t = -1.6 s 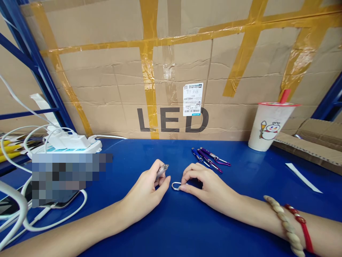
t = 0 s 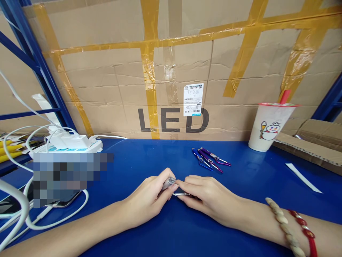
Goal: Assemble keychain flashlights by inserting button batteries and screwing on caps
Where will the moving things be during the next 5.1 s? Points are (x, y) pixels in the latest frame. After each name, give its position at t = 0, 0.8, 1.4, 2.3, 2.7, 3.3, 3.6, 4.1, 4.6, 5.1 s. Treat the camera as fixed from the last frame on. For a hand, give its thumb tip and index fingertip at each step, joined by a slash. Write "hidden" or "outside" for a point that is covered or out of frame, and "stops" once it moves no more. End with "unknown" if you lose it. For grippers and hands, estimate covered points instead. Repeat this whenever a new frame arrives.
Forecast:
silver flashlight body: (168, 183) (167, 180) (169, 181) (169, 185) (167, 178) (165, 175) (167, 170) (169, 175) (170, 176) (173, 183)
silver carabiner clip: (181, 193) (180, 186) (185, 169) (184, 176) (186, 171) (184, 167) (175, 165) stops
silver flashlight cap: (172, 181) (172, 177) (178, 178) (178, 178) (190, 193) (221, 229) stops
button battery: hidden hidden hidden hidden hidden (187, 194) (185, 191) (182, 187) (180, 182) (182, 178)
left hand: (176, 185)/(172, 190) (178, 185)/(172, 187) (177, 182)/(177, 181) (177, 184)/(171, 187) (175, 178)/(171, 177) (173, 175)/(169, 177) (170, 172)/(171, 175) (175, 175)/(178, 178) (174, 178)/(177, 177) (177, 185)/(181, 187)
right hand: (180, 197)/(179, 198) (182, 190)/(183, 198) (188, 171)/(179, 173) (183, 180)/(181, 189) (184, 173)/(179, 181) (188, 169)/(177, 165) (179, 188)/(179, 183) (179, 187)/(176, 184) (180, 184)/(179, 186) (186, 182)/(180, 180)

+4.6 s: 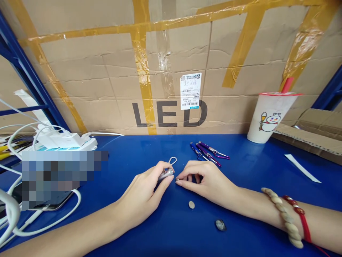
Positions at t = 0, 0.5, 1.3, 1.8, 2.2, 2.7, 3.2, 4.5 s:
silver flashlight body: (166, 173) (170, 180) (164, 175) (165, 175) (166, 173) (169, 180) (167, 173) (166, 175)
silver flashlight cap: (220, 225) (220, 225) (220, 225) (220, 225) (220, 225) (220, 225) (220, 225) (195, 192)
button battery: (191, 205) (191, 205) (191, 205) (175, 188) (176, 180) (177, 179) hidden hidden
left hand: (171, 175)/(174, 174) (175, 182)/(179, 183) (166, 176)/(169, 175) (168, 175)/(172, 174) (170, 174)/(173, 170) (174, 181)/(179, 179) (170, 173)/(174, 171) (171, 175)/(173, 170)
right hand: (177, 181)/(177, 183) (183, 179)/(177, 178) (180, 220)/(180, 204) (176, 190)/(173, 187) (178, 182)/(173, 182) (182, 183)/(177, 183) (199, 255)/(205, 234) (174, 195)/(194, 199)

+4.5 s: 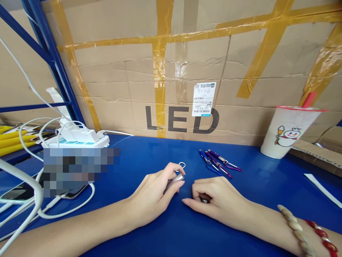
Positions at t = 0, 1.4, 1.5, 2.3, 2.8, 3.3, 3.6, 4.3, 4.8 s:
silver flashlight cap: (205, 200) (191, 186) (194, 185) (191, 187) (191, 182) (189, 181) (196, 184) (194, 184) (189, 180)
left hand: (182, 179)/(183, 175) (183, 184)/(185, 180) (184, 185)/(187, 181) (184, 185)/(189, 183) (185, 184)/(189, 181) stops
right hand: (184, 200)/(203, 208) (187, 189)/(193, 187) (188, 190)/(198, 190) (186, 195)/(189, 187) (186, 190)/(189, 184) (187, 186)/(187, 186) (188, 189)/(195, 187) (189, 190)/(196, 188) (188, 184)/(184, 181)

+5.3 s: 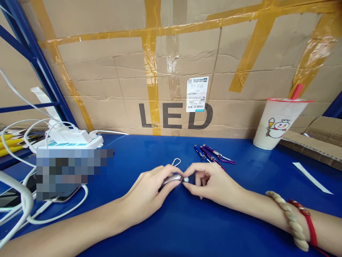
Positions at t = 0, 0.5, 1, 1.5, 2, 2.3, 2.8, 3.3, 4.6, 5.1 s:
silver flashlight body: (172, 178) (171, 179) (170, 177) (172, 179) (172, 179) (171, 178) (171, 179) (171, 179) (175, 180) (183, 196)
silver flashlight cap: (185, 179) (185, 171) (185, 169) (185, 172) (178, 178) (178, 178) (179, 177) (177, 178) (186, 180) (195, 196)
left hand: (178, 180)/(182, 176) (178, 179)/(182, 175) (176, 178)/(177, 174) (178, 180)/(180, 173) (179, 181)/(184, 179) (178, 179)/(184, 179) (178, 179)/(182, 180) (178, 179)/(182, 179) (177, 180)/(183, 182) (183, 195)/(181, 201)
right hand: (183, 186)/(182, 182) (184, 174)/(179, 170) (185, 169)/(184, 169) (186, 173)/(183, 170) (183, 179)/(180, 174) (182, 179)/(183, 177) (183, 179)/(184, 178) (181, 181)/(184, 186) (184, 185)/(184, 183) (185, 196)/(190, 191)

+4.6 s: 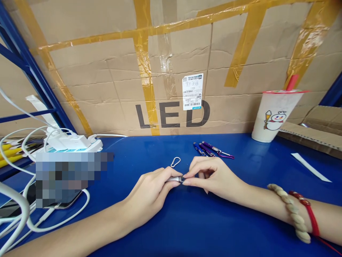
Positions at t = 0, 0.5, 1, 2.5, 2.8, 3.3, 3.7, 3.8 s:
silver flashlight body: (174, 179) (183, 195) (176, 180) (173, 196) (176, 194) hidden hidden hidden
silver flashlight cap: (182, 179) (191, 194) (191, 181) hidden (195, 245) (204, 247) hidden hidden
left hand: (177, 179)/(184, 180) (183, 193)/(182, 200) (178, 180)/(186, 182) (180, 186)/(180, 181) (180, 180)/(182, 180) unknown
right hand: (184, 183)/(184, 181) (185, 195)/(190, 189) (185, 182)/(188, 179) (178, 186)/(183, 186) (191, 177)/(193, 177) unknown

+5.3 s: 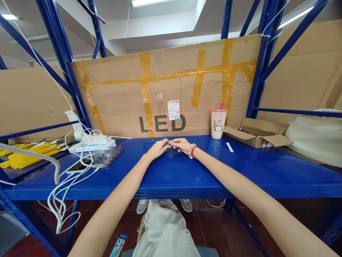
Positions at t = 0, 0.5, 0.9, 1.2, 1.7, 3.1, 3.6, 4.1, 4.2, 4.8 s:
right hand: (168, 143)/(168, 144) (171, 142)/(172, 144) (171, 144)/(172, 146) (170, 142)/(173, 145) (168, 143)/(170, 142) (167, 150)/(171, 154) (165, 161)/(167, 158) (165, 159)/(166, 157) stops

